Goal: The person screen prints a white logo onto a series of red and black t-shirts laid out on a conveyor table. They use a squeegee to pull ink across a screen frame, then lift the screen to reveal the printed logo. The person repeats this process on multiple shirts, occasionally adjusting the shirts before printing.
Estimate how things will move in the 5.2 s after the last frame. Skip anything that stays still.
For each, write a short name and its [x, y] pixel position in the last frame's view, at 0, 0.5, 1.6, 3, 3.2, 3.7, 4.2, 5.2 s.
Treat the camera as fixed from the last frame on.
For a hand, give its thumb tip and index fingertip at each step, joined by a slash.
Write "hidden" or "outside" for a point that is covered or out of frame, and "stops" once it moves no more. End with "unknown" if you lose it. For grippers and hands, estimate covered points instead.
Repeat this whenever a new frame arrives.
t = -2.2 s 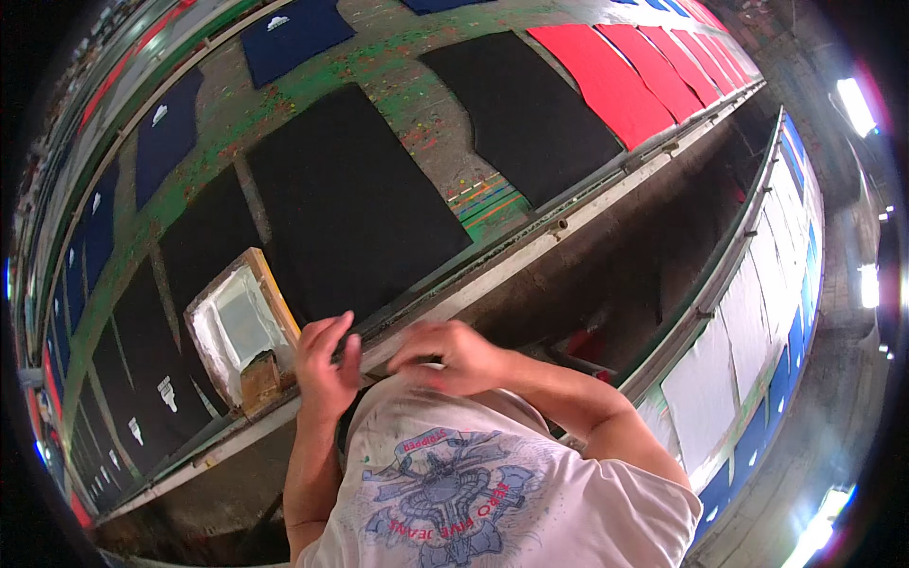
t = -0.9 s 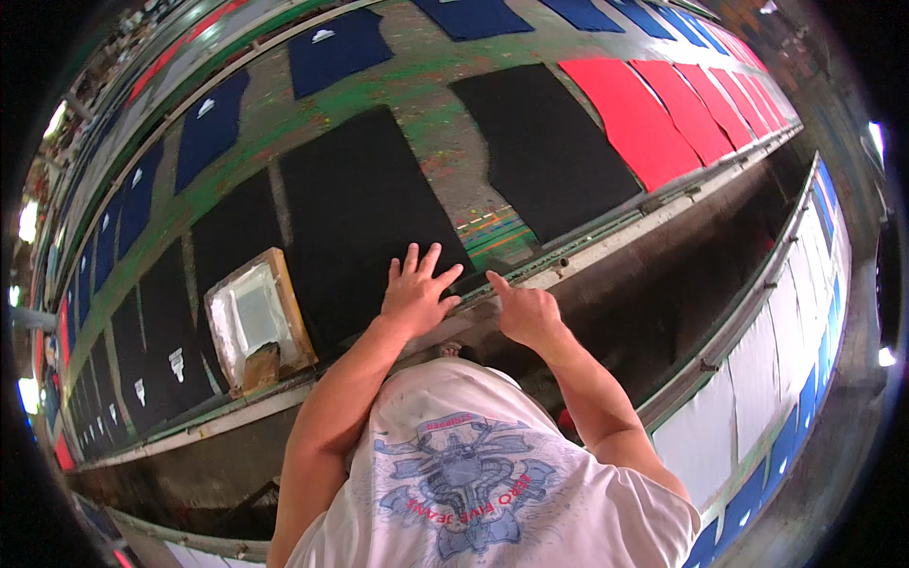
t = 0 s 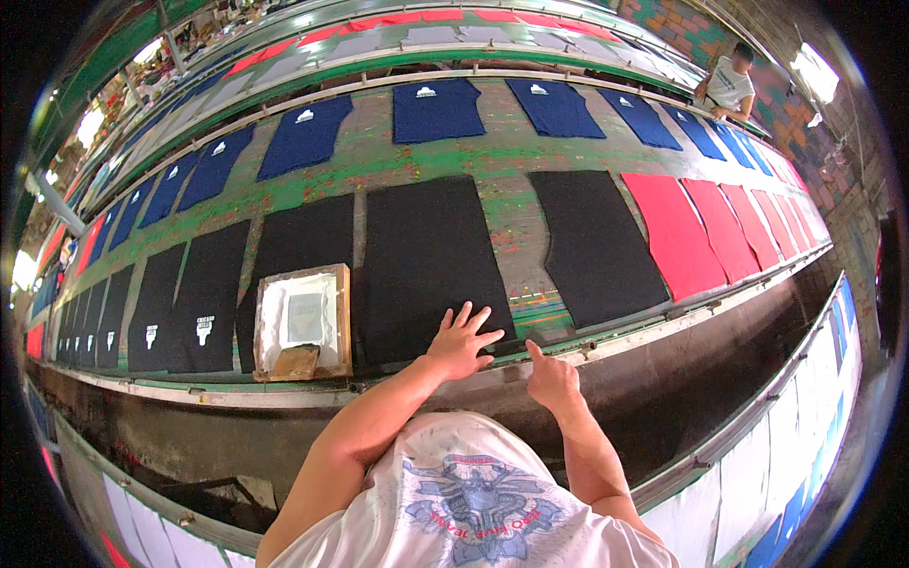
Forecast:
wooden screen printing frame: [304, 322] [304, 322] [304, 322] [312, 328] [316, 329] [284, 291] [319, 300] [439, 294]
wooden squeegee: [295, 364] [295, 364] [295, 364] [295, 364] [295, 364] [275, 337] [340, 354] [453, 335]
left hand: [490, 361]/[501, 334] [480, 363]/[484, 329] [246, 331]/[243, 315] [279, 356]/[270, 341] [275, 353]/[266, 335] [234, 333]/[227, 318] [267, 352]/[250, 335] [393, 329]/[385, 316]
right hand: [538, 375]/[533, 341] [539, 373]/[537, 339] [547, 377]/[546, 344] [284, 264]/[315, 280] [283, 250]/[304, 240] [522, 374]/[524, 347] [544, 384]/[534, 346] [502, 337]/[509, 311]

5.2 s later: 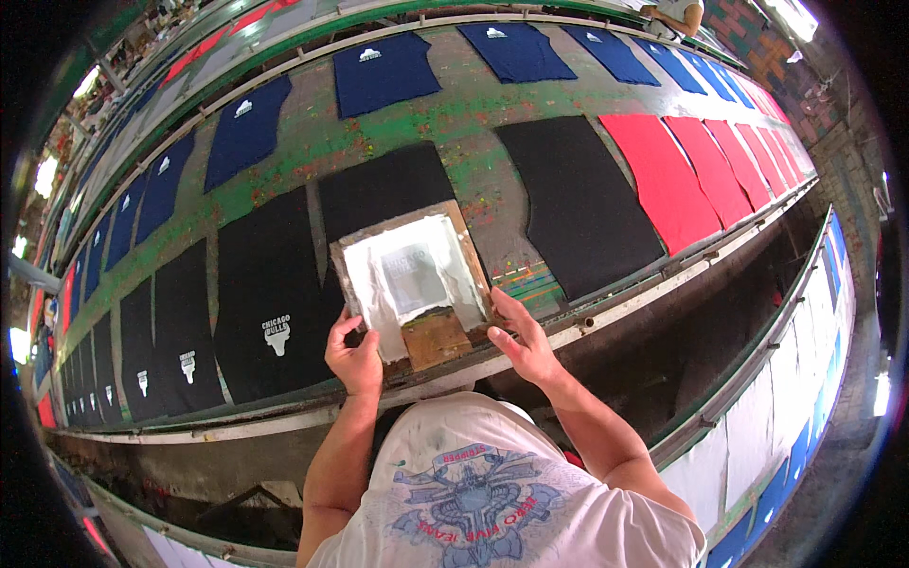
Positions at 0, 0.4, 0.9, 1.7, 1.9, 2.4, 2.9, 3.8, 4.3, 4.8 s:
wooden screen printing frame: [413, 287] [420, 291] stops
wooden squeegee: [435, 339] [442, 344] [436, 340] [428, 307] [418, 279] [418, 289] [438, 345] stops
black fabric panel: [579, 202] [579, 202] [579, 202] [579, 202] [579, 202] [579, 202] [579, 202] [579, 202] [583, 202] [585, 175]
left hand: [372, 331]/[360, 320] [375, 335]/[368, 327] [379, 334]/[374, 326] [384, 332]/[375, 307] [385, 333]/[376, 308] [386, 333]/[378, 310] [386, 328]/[376, 304] [557, 313]/[562, 305] [559, 304]/[560, 294] [544, 244]/[544, 239]
right hand: [489, 329]/[493, 294] [486, 348]/[492, 308] [450, 362]/[429, 344] [451, 322]/[428, 303] [443, 295]/[418, 281] [436, 303]/[413, 290] [452, 370]/[434, 344] [663, 263]/[664, 264] [640, 251]/[646, 252] [647, 192]/[646, 197]

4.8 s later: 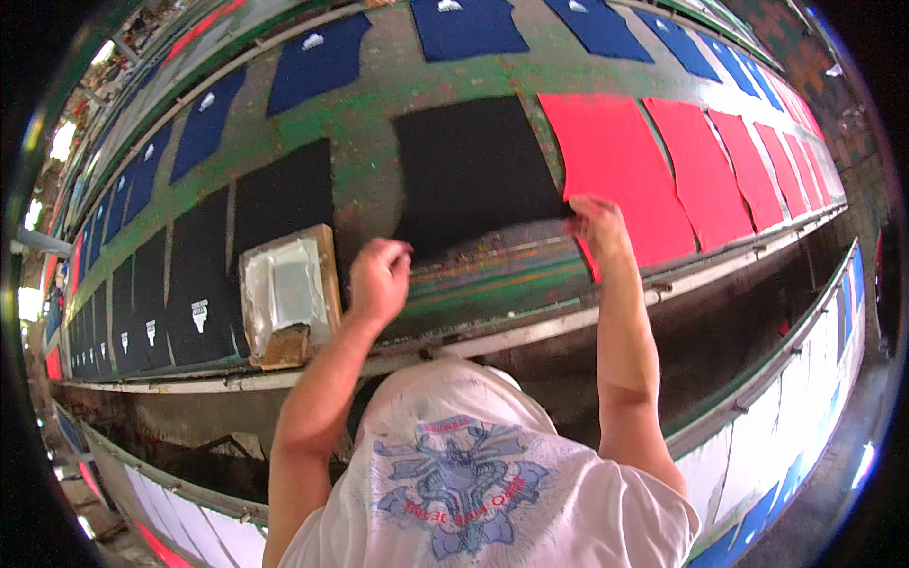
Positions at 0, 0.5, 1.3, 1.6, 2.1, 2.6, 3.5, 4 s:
black fabric panel: [476, 173] [476, 183] [473, 183] [465, 188] [473, 211] stops
left hand: [405, 257]/[406, 251] [411, 262]/[414, 255] [418, 265]/[422, 256] [423, 263]/[425, 255] [422, 311]/[431, 298] [420, 298]/[422, 293] [415, 304]/[396, 283] [418, 301]/[406, 286]
right hand: [572, 196]/[572, 202] [558, 282]/[560, 274] [508, 336]/[504, 308] [512, 339]/[507, 311] [556, 250]/[560, 242] [546, 260]/[560, 265] [562, 267]/[568, 264] [563, 265]/[575, 253]

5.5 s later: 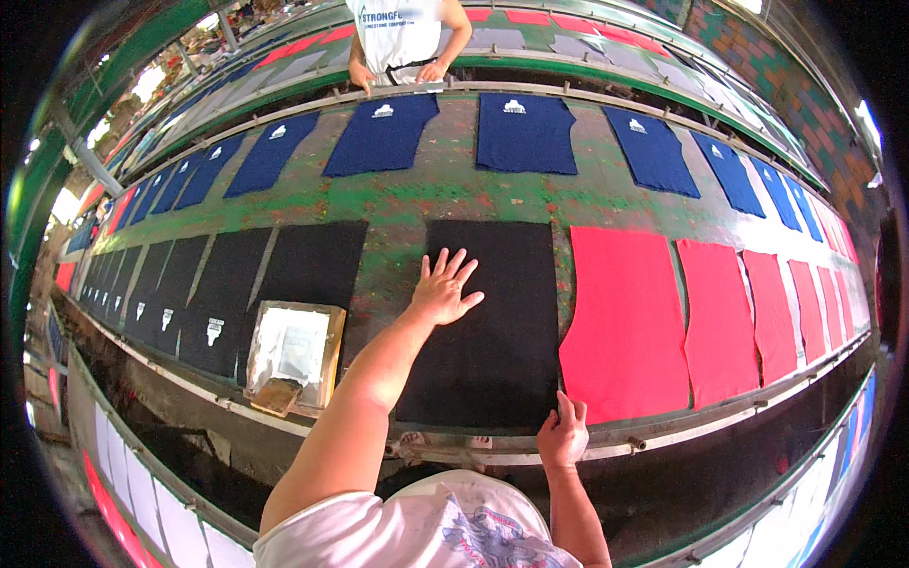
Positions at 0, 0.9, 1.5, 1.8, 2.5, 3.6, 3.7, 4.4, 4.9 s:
wooden screen printing frame: [295, 355] [295, 355] [299, 356] [308, 355] [307, 353] [318, 339] [319, 340] [333, 344] [344, 344]
wooden squeegee: [277, 396] [277, 396] [277, 396] [277, 396] [273, 399] [301, 388] [301, 388] [318, 387] [309, 386]
left hand: [481, 296]/[470, 260] [366, 331]/[353, 332] [275, 363]/[269, 348] [278, 365]/[273, 346] [268, 364]/[257, 352] [291, 356]/[285, 349] [291, 355]/[286, 349] [305, 355]/[301, 347] [307, 356]/[304, 332]
right hand: [554, 413]/[560, 394] [584, 406]/[586, 393] [339, 332]/[339, 313] [313, 303]/[326, 296] [317, 263]/[342, 279] [349, 399]/[372, 380] [347, 399]/[371, 380] [356, 403]/[375, 380] [326, 406]/[320, 386]

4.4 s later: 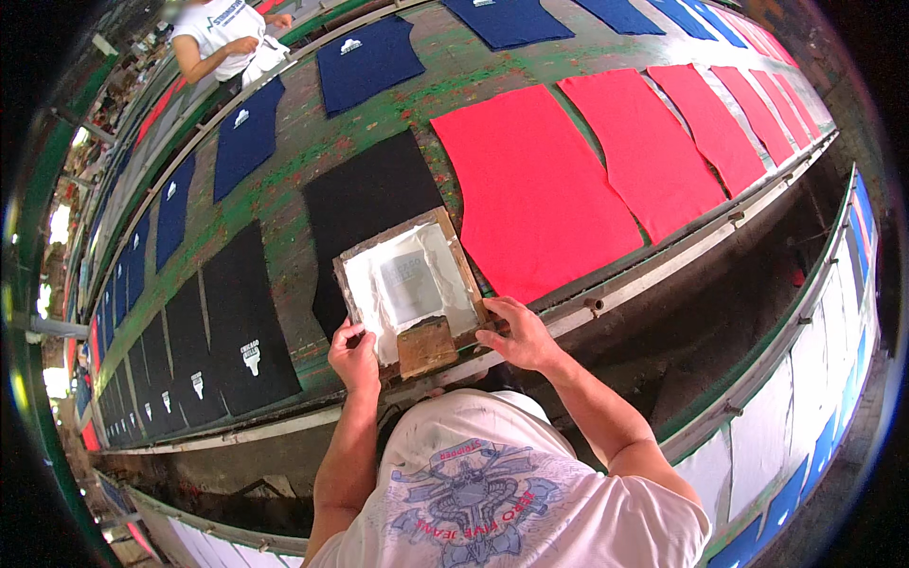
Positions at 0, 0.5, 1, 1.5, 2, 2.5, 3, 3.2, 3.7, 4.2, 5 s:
wooden screen printing frame: [411, 293] [415, 291] [406, 298] [400, 296] [410, 291] [418, 286] [408, 289] [406, 288] [421, 291] [420, 287] [513, 208]
wooden squeegee: [426, 346] [423, 346] [428, 342] [411, 288] [408, 273] [431, 338] [438, 336] [438, 336] [438, 336] [446, 340] [535, 272]
left hand: [370, 334]/[362, 327] [377, 331]/[361, 304] [386, 324]/[374, 302] [385, 324]/[376, 304] [385, 328]/[373, 306] [372, 329]/[365, 309] [359, 327]/[351, 309] [357, 324]/[348, 308] [377, 328]/[363, 308] [388, 333]/[370, 315] [444, 280]/[419, 255]
right hand: [481, 335]/[484, 301] [447, 363]/[428, 344] [462, 345]/[437, 330] [444, 293]/[419, 280] [431, 281]/[407, 272] [441, 356]/[425, 340] [488, 343]/[471, 326] [486, 337]/[472, 319] [439, 262]/[429, 235] [388, 215]/[415, 219] [598, 239]/[574, 222]

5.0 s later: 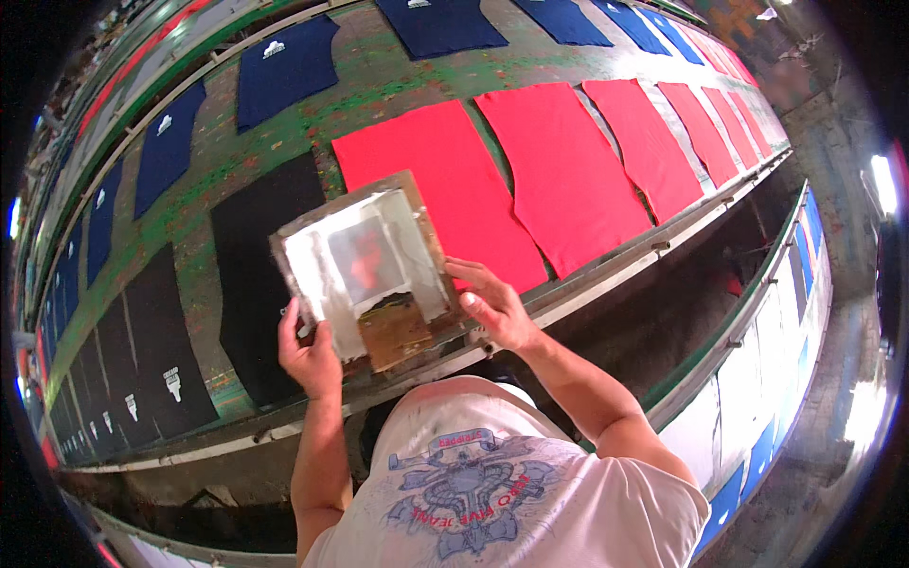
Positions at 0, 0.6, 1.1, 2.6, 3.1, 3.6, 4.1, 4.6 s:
wooden screen printing frame: [366, 271] [461, 260] [457, 262] [469, 253] [469, 256] [467, 256] stops
wooden squeegee: [395, 331] [485, 307] [488, 304] [467, 248] [453, 228] [465, 268] [471, 304] [470, 302]
left hand: [323, 324]/[298, 302] [407, 305]/[396, 291] [416, 297]/[406, 284] [418, 287]/[416, 273] [415, 289]/[412, 276] [417, 294]/[412, 276] [413, 290]/[410, 277] [412, 286]/[406, 277]
right hand: [464, 297]/[447, 269] [554, 277]/[527, 257] [516, 323]/[504, 299] [492, 255]/[464, 247] [475, 226]/[450, 229] [486, 278]/[461, 272] [493, 326]/[474, 310] [448, 215]/[438, 192]

